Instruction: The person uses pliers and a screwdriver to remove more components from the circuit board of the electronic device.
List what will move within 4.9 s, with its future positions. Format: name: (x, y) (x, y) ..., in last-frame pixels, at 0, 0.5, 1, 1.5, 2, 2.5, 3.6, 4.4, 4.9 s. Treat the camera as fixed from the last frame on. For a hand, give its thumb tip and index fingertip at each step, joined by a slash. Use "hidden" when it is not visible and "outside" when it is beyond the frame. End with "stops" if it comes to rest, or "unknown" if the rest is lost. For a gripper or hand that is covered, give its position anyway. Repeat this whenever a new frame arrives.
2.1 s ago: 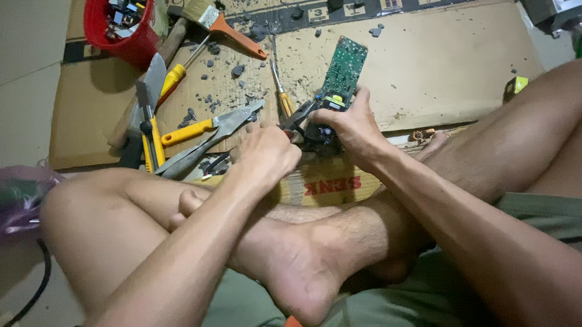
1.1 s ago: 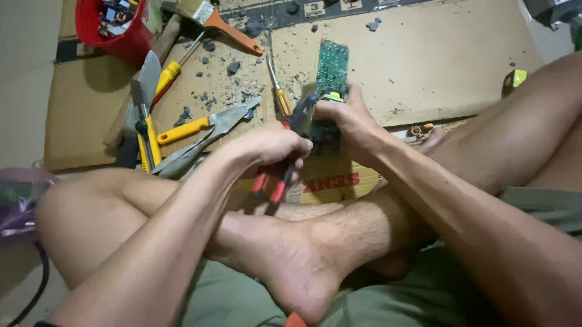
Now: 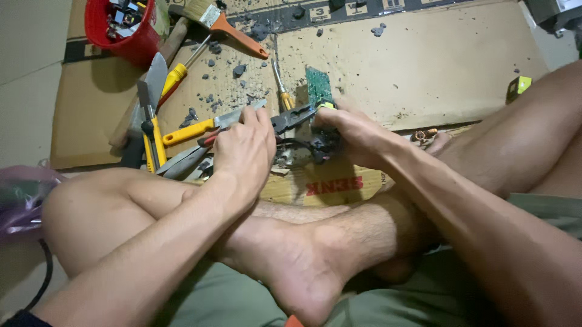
green circuit board: (321, 100) (316, 102) (307, 116) (307, 115) (335, 95) (326, 99) (313, 106) (324, 105) (326, 102)
red and black pliers: (276, 124) (285, 129) (271, 130) (279, 142) (287, 124) (288, 133) (272, 118) (283, 126) (289, 126)
short black power cable: (286, 143) (291, 144) (280, 152) (287, 151) (295, 134) hidden (288, 146) (295, 139) (299, 137)
left hand: (258, 133)/(252, 125) (265, 155)/(263, 145) (242, 139)/(249, 127) (275, 169)/(260, 175) (286, 151)/(276, 157) (277, 139)/(268, 143) (273, 147)/(262, 156) (269, 153)/(262, 136) (274, 156)/(264, 136)
right hand: (315, 126)/(319, 113) (301, 123)/(318, 89) (313, 136)/(294, 121) (305, 141)/(304, 101) (319, 115)/(353, 70) (304, 128)/(339, 70) (310, 130)/(315, 91) (321, 100)/(327, 85) (327, 94)/(338, 70)

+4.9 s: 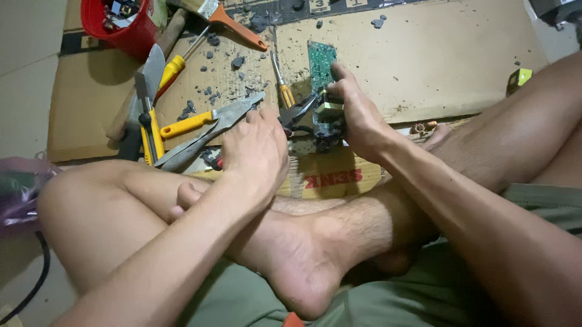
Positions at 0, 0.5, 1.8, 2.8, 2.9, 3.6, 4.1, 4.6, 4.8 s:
green circuit board: (326, 93) (319, 81) (326, 91) (374, 71) stops
red and black pliers: (287, 118) (292, 124) (287, 154) (314, 108) (319, 111) (241, 130) stops
short black power cable: (298, 129) (303, 136) hidden (309, 118) stops
small blue electronic component: hidden hidden hidden (341, 80) (354, 94) (347, 111) hidden hidden hidden
left hand: (273, 149)/(263, 129) (277, 160)/(276, 154) (318, 141)/(314, 158) (309, 141)/(301, 155) (297, 133)/(292, 118) (335, 104)/(337, 100) (314, 126)/(310, 129) (213, 96)/(209, 97) (160, 51)/(172, 53)
right hand: (326, 85)/(337, 62) (325, 95)/(326, 56) (334, 66)/(328, 66) (367, 59)/(331, 83) (374, 65)/(328, 81) (377, 70)/(316, 92) (319, 121)/(319, 144) (353, 82)/(350, 73) (361, 89)/(360, 79)

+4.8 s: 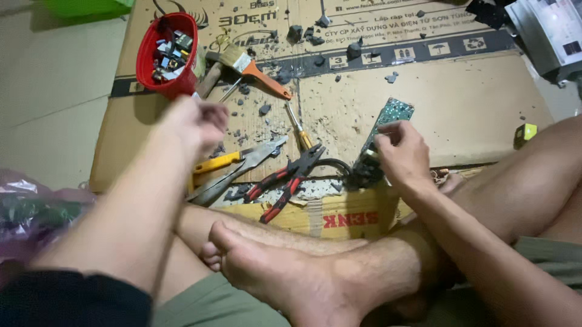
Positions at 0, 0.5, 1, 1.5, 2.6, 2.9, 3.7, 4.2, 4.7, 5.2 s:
green circuit board: (382, 134) (387, 136) (381, 129) (366, 129) (351, 142) (346, 142) (337, 143) (339, 140) (340, 142) (338, 144)
red and black pliers: (286, 180) (286, 180) (306, 174) (293, 165) (250, 151) stops
small amber-handled screwdriver: (299, 131) (299, 131) (299, 131) (299, 131) (301, 146) (337, 157) (315, 167) (327, 163) (327, 159) (326, 156)
short black power cable: (326, 163) (326, 163) (330, 158) (323, 157) (322, 165) hidden hidden hidden (284, 181) (325, 171)
left hand: (204, 104)/(214, 106) (248, 166)/(247, 161) (300, 194)/(282, 170) (294, 184)/(286, 188) (300, 165)/(295, 150) (335, 174)/(345, 175) (308, 166)/(316, 160) (323, 169)/(337, 168) (320, 176)/(321, 160) (317, 166)/(328, 160)
right hand: (378, 139)/(377, 130) (373, 149)/(394, 147) (370, 145)/(380, 129) (360, 138)/(374, 117) (351, 152)/(352, 129) (348, 151)/(352, 127) (336, 155)/(339, 132) (345, 152)/(341, 133) (350, 151)/(348, 129) (347, 153)/(346, 131)

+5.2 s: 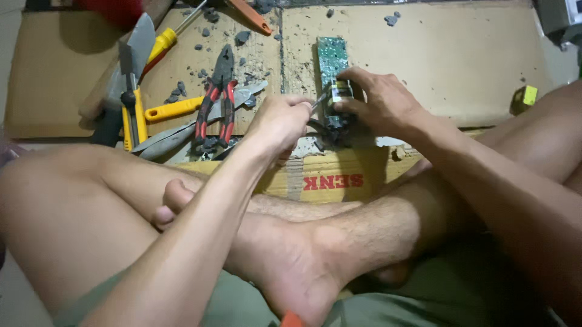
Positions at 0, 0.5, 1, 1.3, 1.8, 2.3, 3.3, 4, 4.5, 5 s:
green circuit board: (336, 85) (338, 79) (346, 86) (344, 81) (346, 80) (347, 82) (341, 71) (306, 74) stops
small amber-handled screwdriver: (315, 104) (321, 93) (307, 107) (300, 105) (288, 107) (260, 102) (292, 129) hidden hidden hidden
short black power cable: (309, 124) (256, 136) (311, 119) (309, 117) (306, 117) (294, 114) (332, 185) (319, 177) (327, 180) (325, 177)
left hand: (304, 116)/(316, 110) (319, 127)/(321, 116) (302, 115)/(306, 108) (294, 115)/(302, 112) (291, 117)/(291, 111) (267, 142)/(264, 115) (298, 141)/(294, 140) (318, 83)/(324, 99) (302, 96)/(307, 103) (300, 102)/(308, 105)
right hand: (337, 105)/(338, 78) (338, 103)/(337, 77) (319, 102)/(362, 85) (333, 98)/(359, 94) (338, 111)/(354, 127) (348, 118)/(361, 115) (347, 101)/(352, 118) (343, 101)/(335, 100) (328, 101)/(321, 107) (347, 110)/(338, 110)

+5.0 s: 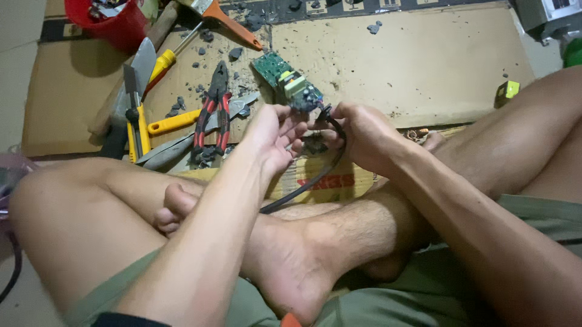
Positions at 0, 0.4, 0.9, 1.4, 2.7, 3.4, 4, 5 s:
green circuit board: (287, 82) (282, 86) (289, 90) (293, 87) (292, 80) (294, 80) (298, 89) (303, 85)
red and black pliers: (215, 109) (215, 109) (215, 109) (219, 94) (293, 129) (304, 123) (316, 132) (341, 114)
short black power cable: (316, 179) (317, 177) (324, 184) (321, 186) (325, 164) (313, 171) (335, 171) (360, 120)
left hand: (288, 110)/(296, 112) (310, 119)/(308, 123) (311, 128)/(315, 130) (238, 120)/(211, 105) (291, 159)/(296, 152) (301, 156)/(305, 148) (317, 167)/(304, 166) (336, 153)/(336, 155)
right hand: (331, 114)/(323, 115) (319, 125)/(311, 118) (317, 120)/(317, 126) (323, 117)/(324, 125) (328, 111)/(322, 114) (322, 117)/(322, 107) (307, 134)/(335, 116) (299, 114)/(294, 141)

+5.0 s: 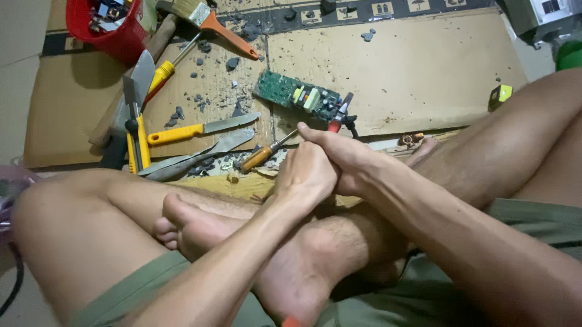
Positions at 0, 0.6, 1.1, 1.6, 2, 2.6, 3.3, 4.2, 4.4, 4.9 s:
green circuit board: (298, 95) (280, 83) (273, 82) (273, 101) (273, 101) (273, 101) (273, 101) (273, 101) (291, 102) (271, 99)
red and black pliers: (336, 124) (321, 111) (309, 110) (316, 150) (313, 152) (300, 134) (292, 137) (289, 135) (279, 128) (267, 141)
short black power cable: (353, 130) (362, 116) (354, 125) (351, 168) (353, 163) (354, 144) (407, 29) hidden hidden hidden
left hand: (330, 163)/(331, 164) (323, 148)/(326, 155) (315, 156)/(312, 160) (327, 148)/(334, 157) (325, 153)/(322, 158) (311, 133)/(318, 136) (309, 142)/(313, 141) (304, 147)/(304, 143) (295, 147)/(301, 141) (291, 148)/(281, 148)
right hand: (293, 125)/(290, 151) (288, 133)/(303, 135) (285, 127)/(301, 141) (345, 101)/(348, 97) (329, 94)/(335, 105) (356, 122)/(357, 130) (434, 47)/(431, 52) (319, 106)/(338, 82) (300, 125)/(320, 93) (293, 109)/(299, 103)

